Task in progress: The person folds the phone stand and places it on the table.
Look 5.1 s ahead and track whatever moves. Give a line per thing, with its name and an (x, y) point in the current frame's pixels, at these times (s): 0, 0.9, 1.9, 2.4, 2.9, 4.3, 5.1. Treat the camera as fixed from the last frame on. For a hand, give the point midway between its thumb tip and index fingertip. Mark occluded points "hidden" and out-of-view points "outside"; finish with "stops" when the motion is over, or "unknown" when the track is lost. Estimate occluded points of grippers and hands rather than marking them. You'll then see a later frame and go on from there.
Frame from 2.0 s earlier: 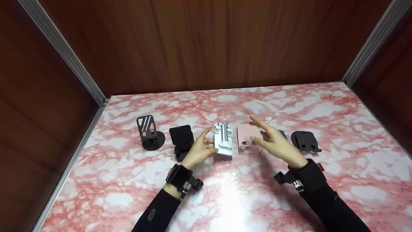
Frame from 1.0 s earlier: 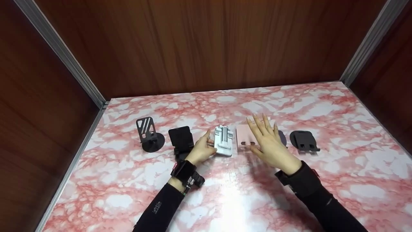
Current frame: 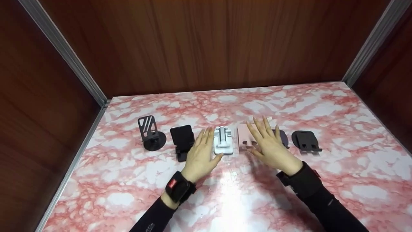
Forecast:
black rectangular folding phone stand: (183, 141) (183, 141) (183, 141) (183, 141) (184, 141) (192, 146) (221, 141)
left hand: (221, 139) (201, 143) (186, 133) (180, 130) (177, 132) (184, 137) (214, 129)
right hand: (251, 134) (253, 144) (255, 144) unknown

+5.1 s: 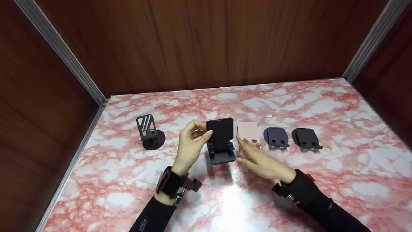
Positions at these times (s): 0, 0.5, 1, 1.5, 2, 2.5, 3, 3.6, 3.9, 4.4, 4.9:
black rectangular folding phone stand: (221, 140) (229, 141) (227, 141) (227, 143) (229, 143) (229, 145) (231, 145) (230, 144) (232, 144) (235, 142) (238, 139)
left hand: (213, 128) (222, 128) (224, 123) (226, 127) (228, 127) (227, 129) (229, 132) (228, 134) (230, 136) (240, 140) (227, 126)
right hand: (241, 145) (243, 147) (243, 148) (243, 149) (244, 149) (243, 150) (243, 149) (242, 148) (242, 141) (246, 138) (249, 134)

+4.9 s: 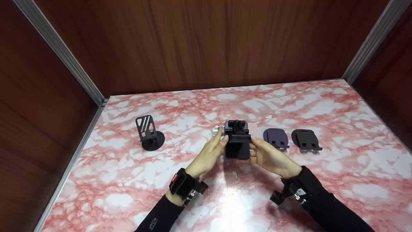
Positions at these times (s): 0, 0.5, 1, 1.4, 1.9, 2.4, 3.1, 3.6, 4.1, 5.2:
black rectangular folding phone stand: (238, 140) (237, 140) (236, 140) (237, 141) (236, 140) (237, 138) (237, 137) (237, 136) (237, 137) (221, 130)
left hand: (227, 127) (228, 132) (229, 133) (230, 134) (230, 134) (230, 135) (231, 136) (230, 136) (231, 140) (219, 137)

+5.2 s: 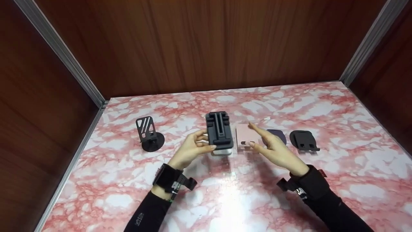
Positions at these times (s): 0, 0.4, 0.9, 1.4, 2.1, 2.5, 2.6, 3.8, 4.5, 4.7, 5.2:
black rectangular folding phone stand: (220, 131) (204, 130) (201, 137) (199, 140) stops
left hand: (218, 137) (203, 136) (197, 140) (195, 143) (200, 135) (207, 141) (205, 142) (165, 127) (143, 128) (142, 128) (143, 131)

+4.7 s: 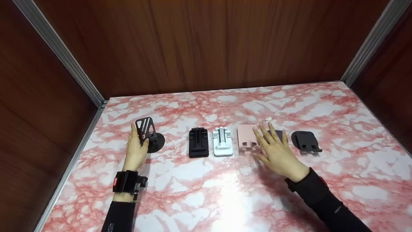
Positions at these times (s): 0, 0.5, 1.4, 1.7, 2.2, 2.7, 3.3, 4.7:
gray slotted phone stand with round base: (149, 135) (148, 138) (168, 132) (186, 138) (211, 139) (232, 144) (234, 147) (241, 149)
left hand: (143, 129) (143, 132) (164, 128) (180, 130) (206, 129) (225, 135) (230, 140) (232, 150)
right hand: (257, 139) (257, 139) (255, 142) (250, 144) (241, 146) (243, 145) (243, 147) (254, 141)

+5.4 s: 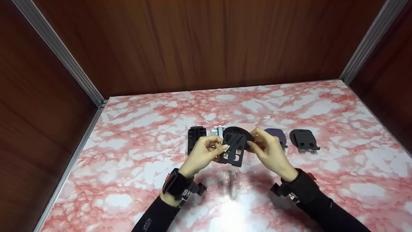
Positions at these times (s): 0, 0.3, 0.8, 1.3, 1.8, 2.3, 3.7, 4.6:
gray slotted phone stand with round base: (236, 146) (237, 144) (235, 144) (235, 142) (235, 144) (235, 145) (219, 141) (172, 139)
left hand: (230, 146) (231, 146) (229, 142) (232, 139) (233, 140) (233, 141) (217, 137) (171, 135)

